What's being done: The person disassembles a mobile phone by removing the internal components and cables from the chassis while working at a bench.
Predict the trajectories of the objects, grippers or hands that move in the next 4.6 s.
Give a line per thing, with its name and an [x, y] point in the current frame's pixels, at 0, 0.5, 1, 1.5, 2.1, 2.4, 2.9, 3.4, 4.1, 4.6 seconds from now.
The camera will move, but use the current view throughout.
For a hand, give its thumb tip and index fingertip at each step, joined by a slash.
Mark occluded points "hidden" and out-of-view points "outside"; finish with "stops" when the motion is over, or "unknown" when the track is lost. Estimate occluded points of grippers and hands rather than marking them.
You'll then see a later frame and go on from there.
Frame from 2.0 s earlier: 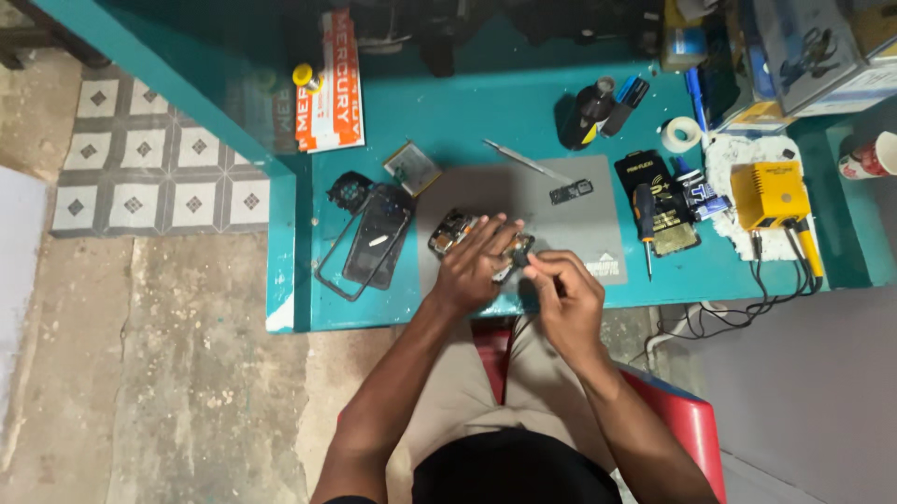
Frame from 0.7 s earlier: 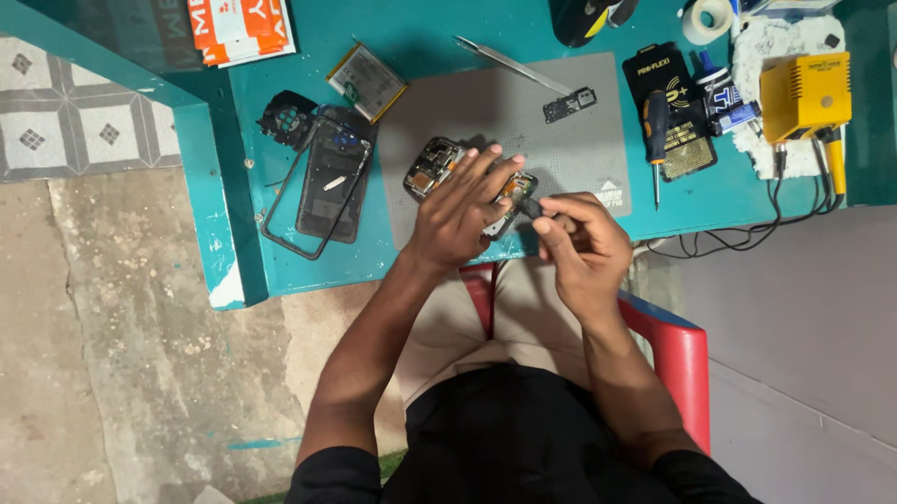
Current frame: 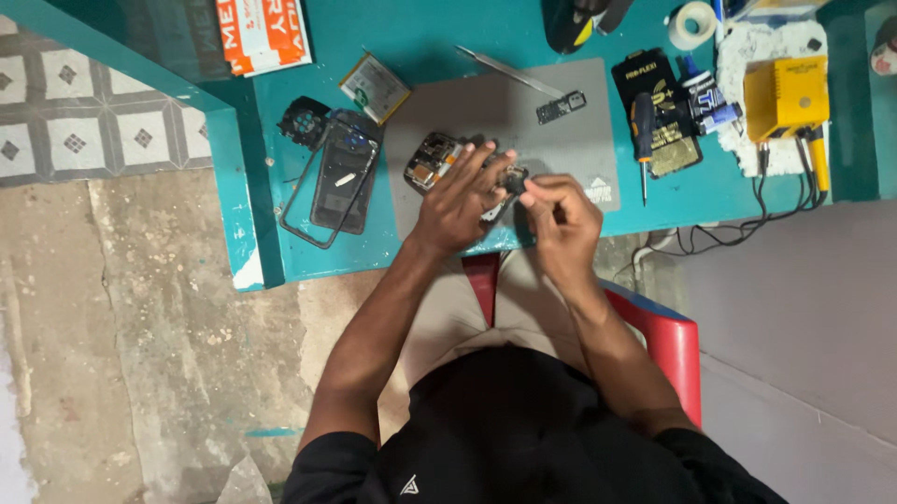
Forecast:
opened phone chassis with orange flex cables: [467, 181] [464, 182] [473, 182] [492, 183] [468, 191] [465, 186] [462, 183] [462, 177] [460, 176] [453, 178]
green and black handled brush: [530, 200] [529, 201] [553, 236] [562, 240] [549, 240] [548, 236] [555, 229] [543, 225] [534, 210] [526, 205]
left hand: [503, 189]/[489, 197] [501, 191]/[490, 198] [517, 197]/[502, 196] [514, 222]/[525, 200] [486, 214]/[488, 199] [494, 209]/[488, 192] [496, 208]/[484, 185] [497, 205]/[490, 184] [498, 200]/[490, 182] [491, 196]/[480, 179]
right hand: [521, 197]/[523, 193] [521, 197]/[524, 195] [546, 196]/[537, 194] [558, 204]/[551, 205] [535, 210]/[532, 216] [533, 206]/[525, 206] [551, 225]/[551, 195] [541, 221]/[542, 209] [529, 201]/[530, 187] [523, 205]/[524, 194]

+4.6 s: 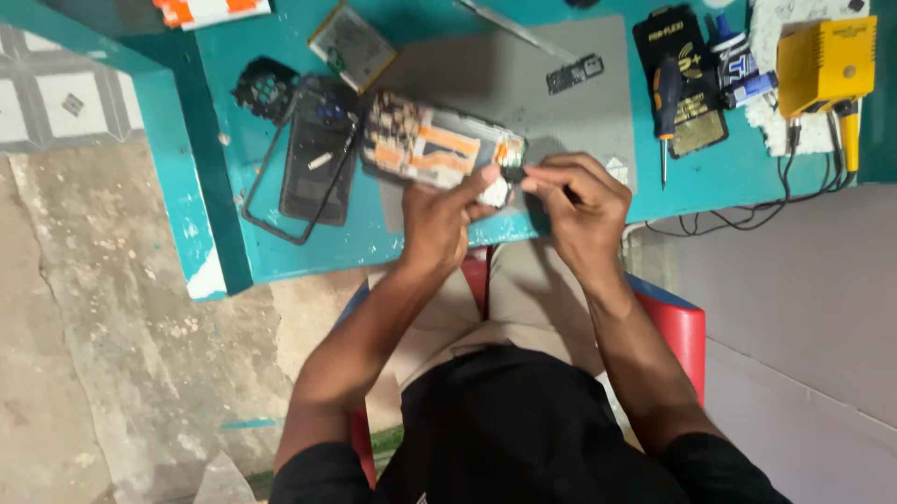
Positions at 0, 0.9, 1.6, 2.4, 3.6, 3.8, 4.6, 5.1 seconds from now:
opened phone chassis with orange flex cables: [443, 150] [445, 147] [448, 149] [463, 166] [459, 156] [456, 156] [462, 185] [450, 183]
green and black handled brush: [530, 186] [551, 189] [554, 189] [558, 208] [549, 212] [548, 212] [545, 209] [520, 214]
left hand: [488, 173]/[474, 149] [481, 168]/[481, 156] [489, 176]/[485, 164] [502, 185]/[498, 174] [498, 183]/[492, 170] [498, 182]/[492, 169] [500, 195]/[500, 184] [487, 192]/[488, 177]
right hand: [526, 185]/[528, 174] [547, 184]/[554, 171] [546, 190]/[557, 171] [522, 190]/[534, 190] [515, 191]/[534, 193] [516, 190]/[536, 197] [519, 184]/[532, 186] [514, 185]/[516, 169]

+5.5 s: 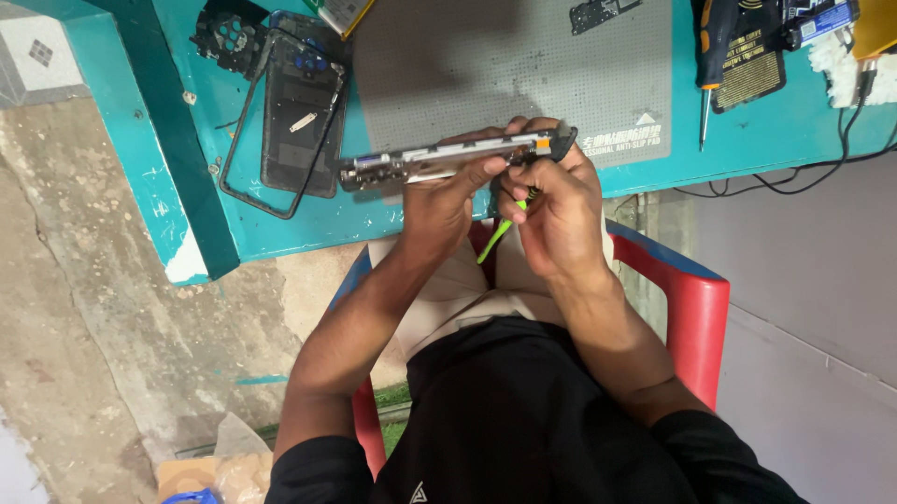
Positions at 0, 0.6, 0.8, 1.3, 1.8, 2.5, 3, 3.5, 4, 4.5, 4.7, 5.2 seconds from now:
opened phone chassis with orange flex cables: [447, 158] [444, 153] [446, 158] [444, 148] [455, 162] [435, 135] [440, 132] [442, 133] [444, 128] [446, 123] [447, 124] [452, 131]
green and black handled brush: [524, 196] [528, 194] [527, 194] [531, 192] [534, 191] [541, 191] [543, 188] [551, 185] [568, 176] stops
left hand: [493, 166]/[491, 139] [491, 161]/[490, 146] [490, 163]/[494, 143] [491, 156]/[488, 148] [500, 162]/[502, 144] [484, 149]/[478, 134] [489, 149]/[482, 132] [492, 150]/[487, 137] [496, 150]/[488, 130] [497, 148]/[492, 133] [498, 148]/[495, 132] [503, 153]/[502, 137]
right hand: [525, 170]/[521, 136] [526, 156]/[525, 138] [527, 156]/[521, 133] [536, 149]/[535, 144] [546, 148]/[532, 133] [542, 149]/[533, 118] [527, 157]/[524, 129] [526, 152]/[537, 140] [530, 148]/[541, 145] [533, 148]/[542, 145] [533, 148]/[543, 144] [535, 145]/[548, 137]

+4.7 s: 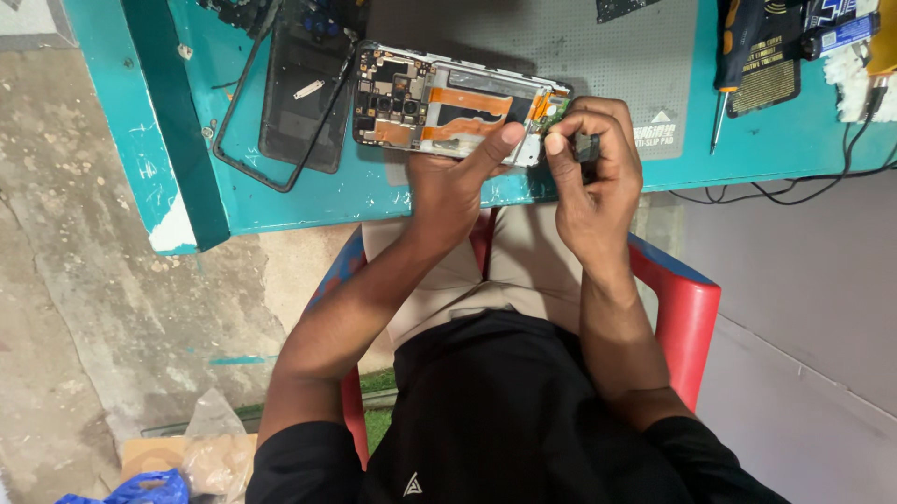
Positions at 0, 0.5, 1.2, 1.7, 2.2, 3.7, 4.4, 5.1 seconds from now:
opened phone chassis with orange flex cables: [461, 105] [466, 112] [468, 118] [472, 120] [470, 119] [475, 130] stops
left hand: [513, 133]/[509, 118] [517, 138]/[515, 123] [518, 145]/[518, 127] [520, 146]/[520, 128] [521, 145]/[518, 126] [522, 151]/[521, 138] stops
right hand: [548, 135]/[557, 133] [551, 133]/[565, 125] [554, 138]/[581, 123] [559, 126]/[580, 124] [556, 130]/[580, 123] [559, 133]/[604, 121] [557, 136]/[604, 128] [560, 132]/[614, 124]

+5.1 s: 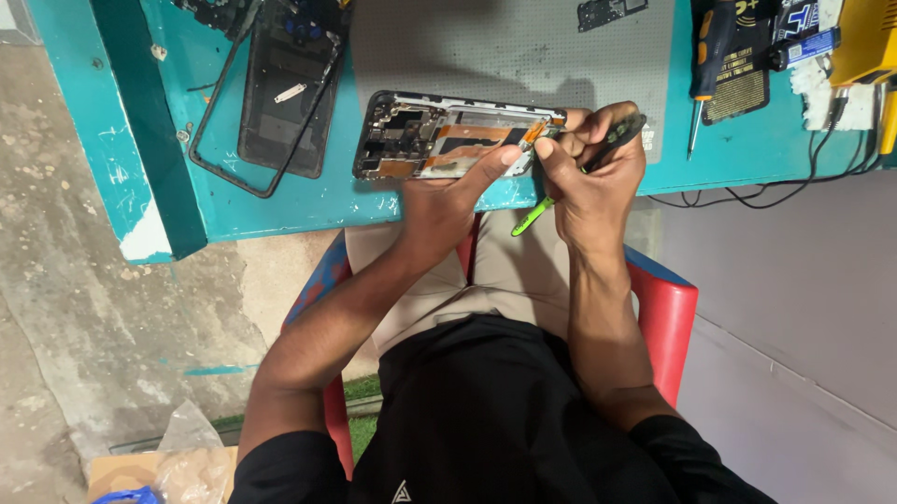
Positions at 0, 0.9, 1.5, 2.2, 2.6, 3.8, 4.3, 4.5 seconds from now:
opened phone chassis with orange flex cables: [460, 137] [454, 115] [447, 108] [443, 101] [441, 101] [433, 96] [441, 101] [447, 102]
green and black handled brush: [577, 174] [584, 167] [584, 167] [578, 168] [578, 170] [557, 171] stops
left hand: [506, 158]/[509, 146] [506, 144]/[505, 126] [499, 136]/[490, 116] [495, 133]/[484, 114] [493, 132]/[484, 117] [484, 124]/[478, 107] [494, 129]/[494, 117] [497, 134]/[497, 120]
right hand: [542, 144]/[594, 136] [539, 126]/[596, 127] [535, 124]/[596, 131] [528, 122]/[590, 123] [534, 125]/[586, 121] [539, 112]/[578, 111] stops

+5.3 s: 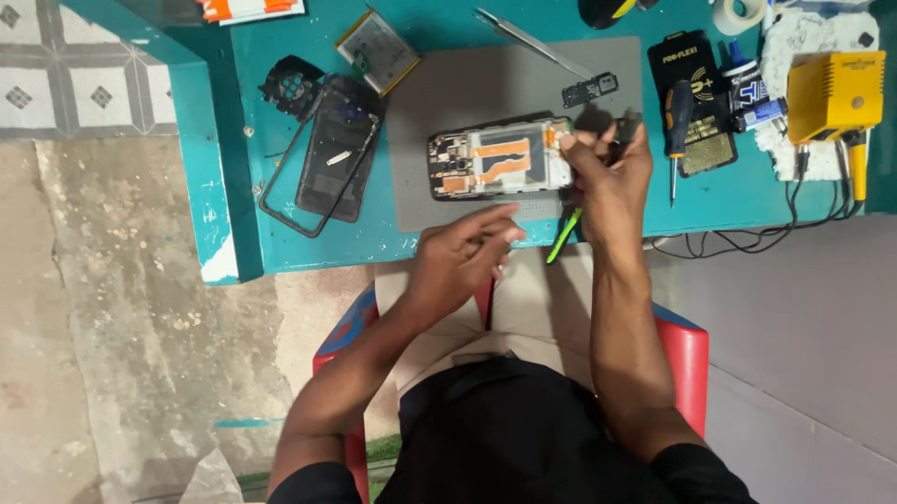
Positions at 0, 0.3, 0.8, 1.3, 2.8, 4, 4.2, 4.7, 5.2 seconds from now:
opened phone chassis with orange flex cables: [500, 158] [471, 158] stops
green and black handled brush: [590, 189] [571, 183] [642, 105] [629, 85] [629, 101] stops
left hand: [513, 242]/[516, 206] [504, 209]/[489, 143] [495, 195]/[473, 136] [494, 193]/[479, 144] [494, 193]/[482, 145] stops
right hand: [565, 138]/[599, 134] [549, 141]/[561, 131] [624, 94]/[640, 87] [639, 86]/[650, 30] [548, 157]/[525, 128] [528, 157]/[527, 152] [532, 160]/[525, 151] [532, 154]/[518, 138] [535, 163]/[515, 137]

